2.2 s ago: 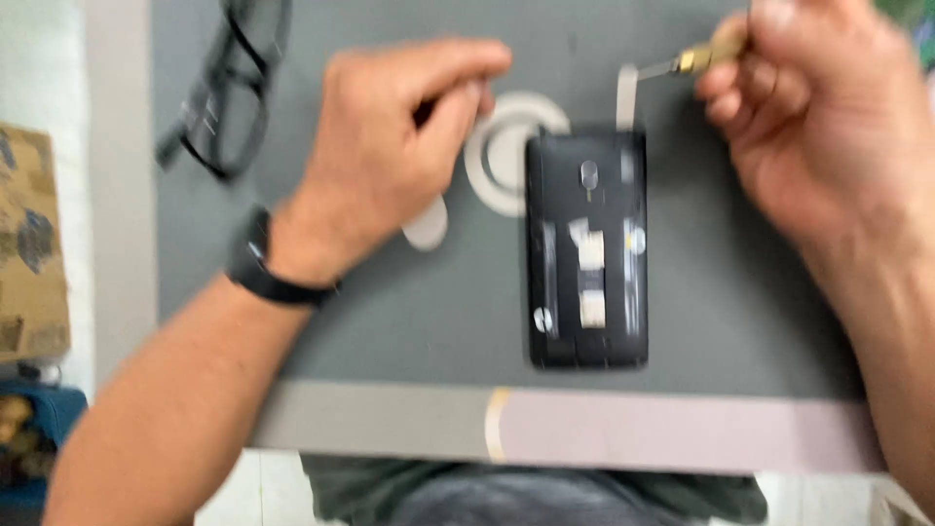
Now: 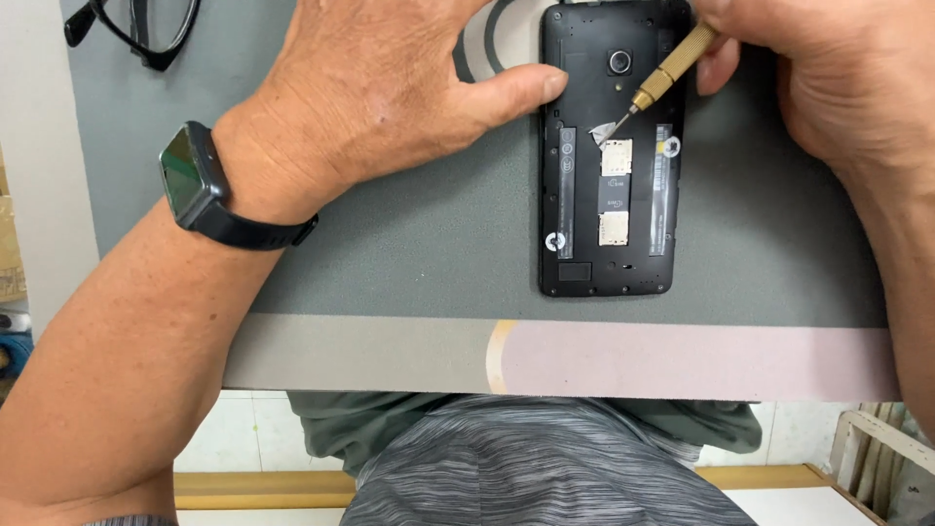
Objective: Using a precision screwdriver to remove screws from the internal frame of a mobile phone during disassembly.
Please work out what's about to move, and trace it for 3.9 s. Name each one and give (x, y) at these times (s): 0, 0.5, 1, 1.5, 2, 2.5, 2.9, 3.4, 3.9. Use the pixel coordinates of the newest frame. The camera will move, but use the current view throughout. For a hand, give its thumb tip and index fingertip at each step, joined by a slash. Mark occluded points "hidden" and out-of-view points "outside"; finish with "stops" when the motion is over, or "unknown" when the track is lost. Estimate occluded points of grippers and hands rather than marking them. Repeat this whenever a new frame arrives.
brass precision screwdriver: (681, 58) (690, 118) (721, 99) outside outside outside outside outside (795, 220)
black phone with back cover removed: (614, 150) (614, 150) (623, 147) (634, 143) (640, 123) (636, 207) (632, 219) (660, 172) (635, 107)
right hand: (699, 1)/(719, 67) (664, 91)/(688, 106) (693, 93)/outside outside outside outside outside outside (812, 201)/(887, 119)

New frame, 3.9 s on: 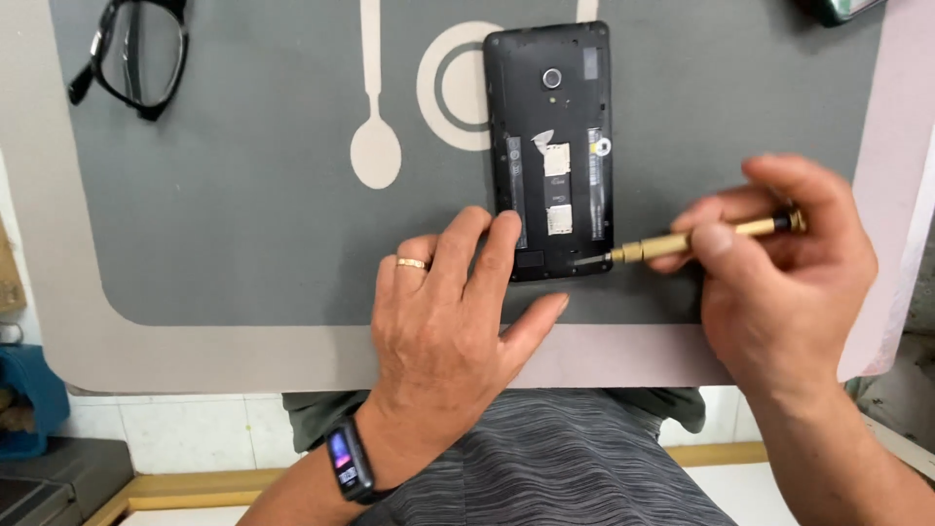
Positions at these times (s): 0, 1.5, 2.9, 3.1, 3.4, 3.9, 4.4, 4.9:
brass precision screwdriver: (691, 241) (662, 263) (596, 296) (593, 297) (571, 305) (590, 298) (588, 299) (615, 291)
black phone with back cover removed: (552, 153) (549, 150) (533, 154) stops
left hand: (560, 284)/(507, 224) (541, 291)/(515, 251) (517, 285)/(504, 257) (515, 285)/(504, 257) (510, 282)/(505, 259) (512, 284)/(505, 260) (512, 284)/(507, 260) (504, 278)/(504, 263)
right hand: (704, 226)/(755, 161) (672, 251)/(725, 207) (608, 286)/(611, 269) (605, 287)/(610, 275) (589, 303)/(589, 295) (601, 296)/(606, 285) (600, 295)/(600, 284) (631, 273)/(636, 263)

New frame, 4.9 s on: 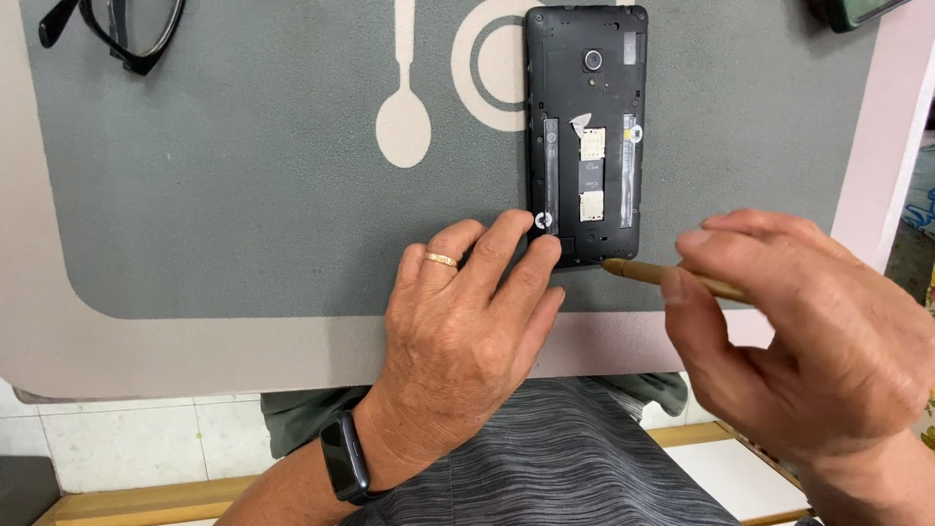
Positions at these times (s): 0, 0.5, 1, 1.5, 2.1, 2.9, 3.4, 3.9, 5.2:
brass precision screwdriver: (668, 276) (650, 288) (661, 283) (665, 284) (667, 312) (680, 297) (678, 298) (694, 294) (695, 262)
left hand: (541, 265)/(547, 250) (541, 263)/(550, 252) (543, 264)/(551, 250) (546, 262)/(554, 245) (550, 259)/(574, 255) (537, 262)/(564, 261) (536, 263)/(563, 256) (538, 256)/(564, 247) (538, 269)/(578, 254)
right hand: (682, 259)/(693, 248) (669, 280)/(674, 272) (682, 271)/(685, 266) (672, 275)/(694, 270) (686, 317)/(692, 313) (689, 298)/(713, 285) (686, 295)/(708, 287) (701, 289)/(737, 271) (710, 253)/(750, 212)

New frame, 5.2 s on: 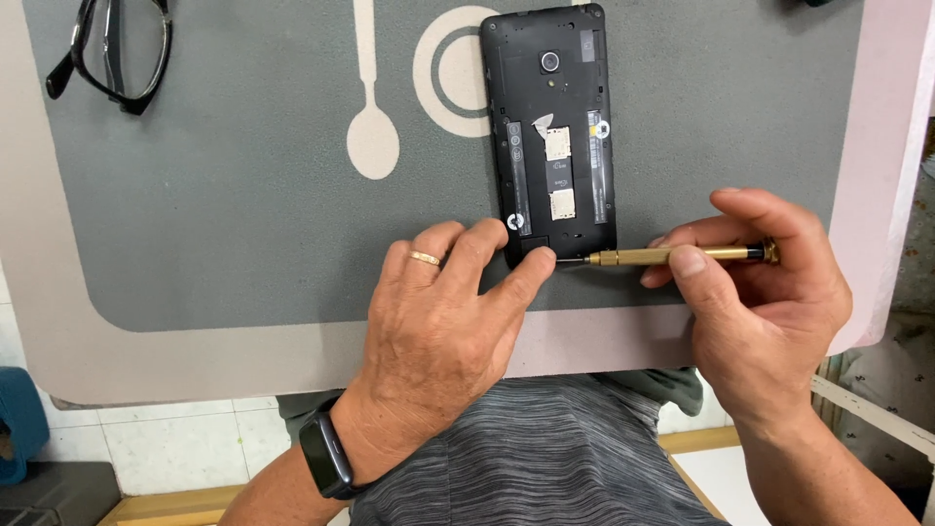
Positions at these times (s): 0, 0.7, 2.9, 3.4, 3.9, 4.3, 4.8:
brass precision screwdriver: (669, 256) (666, 258) (592, 267) hidden hidden hidden (648, 285)
right hand: (684, 245)/(721, 201) (684, 245)/(723, 206) (596, 266)/(571, 234) (601, 254)/(562, 236) (594, 274)/(563, 242) (607, 254)/(543, 259) (604, 244)/(534, 238)

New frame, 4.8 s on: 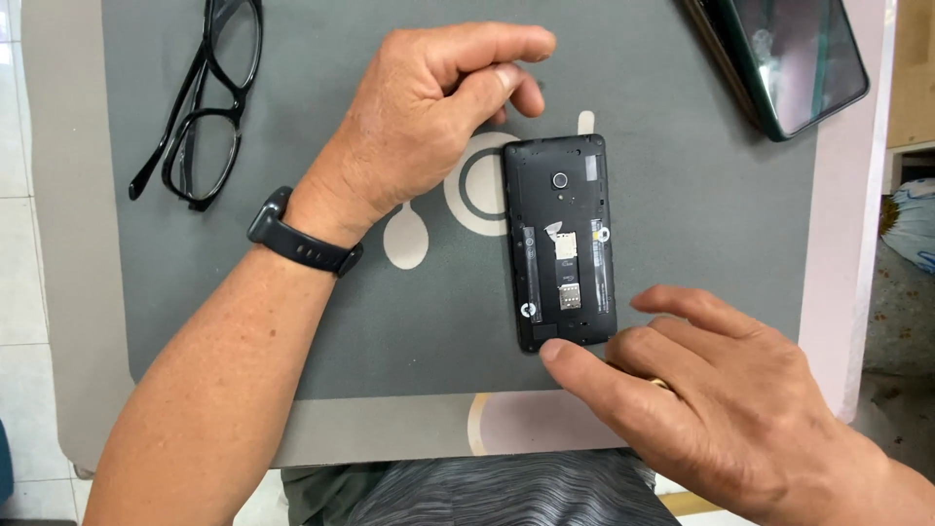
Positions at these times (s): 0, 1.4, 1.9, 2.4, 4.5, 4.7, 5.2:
brass precision screwdriver: (657, 384) (726, 106) (706, 100) (674, 118) (673, 138) (674, 139) (712, 351)
left hand: (512, 72)/(555, 52) (527, 93)/(561, 88) (529, 98)/(563, 99) (511, 103)/(516, 118) (546, 140)/(551, 123) (554, 153)/(556, 129) (556, 180)/(553, 139)
right hand: (617, 341)/(560, 340) (757, 98)/(737, 67) (741, 100)/(732, 103) (754, 119)/(733, 117) (726, 173)/(729, 159) (708, 129)/(715, 128) (705, 349)/(751, 344)

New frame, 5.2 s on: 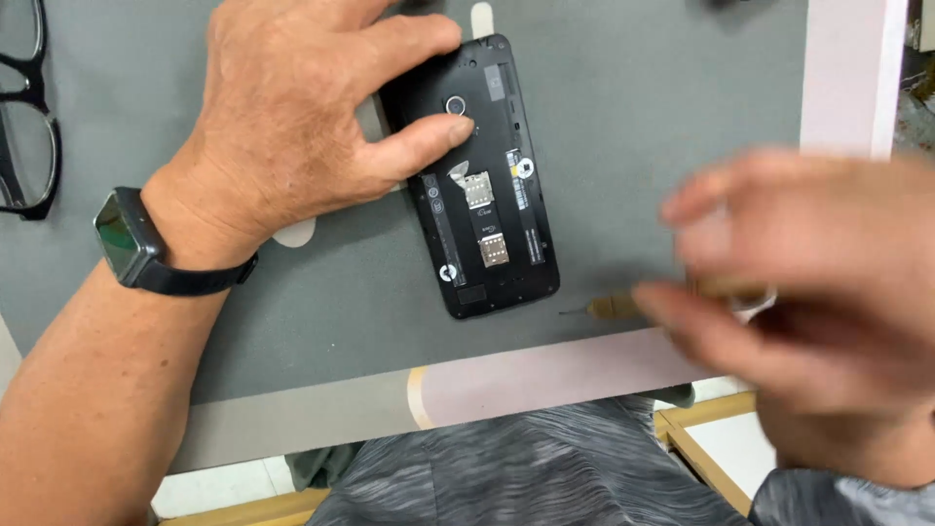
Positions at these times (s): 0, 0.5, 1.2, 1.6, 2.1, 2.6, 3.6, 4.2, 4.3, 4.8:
brass precision screwdriver: (657, 300) (632, 311) (638, 328) (605, 335) (639, 222) outside outside outside outside outside
left hand: (457, 106)/(438, 50) (463, 103)/(437, 41) (471, 117)/(455, 30) (475, 135)/(453, 23) (465, 139)/(448, 39) (467, 143)/(459, 27) (469, 147)/(462, 20) (467, 143)/(455, 30) stops
right hand: (649, 298)/(704, 285) (647, 310)/(693, 287) (617, 318)/(585, 324) (587, 340)/(551, 331) (643, 232)/(658, 205) outside outside outside outside outside

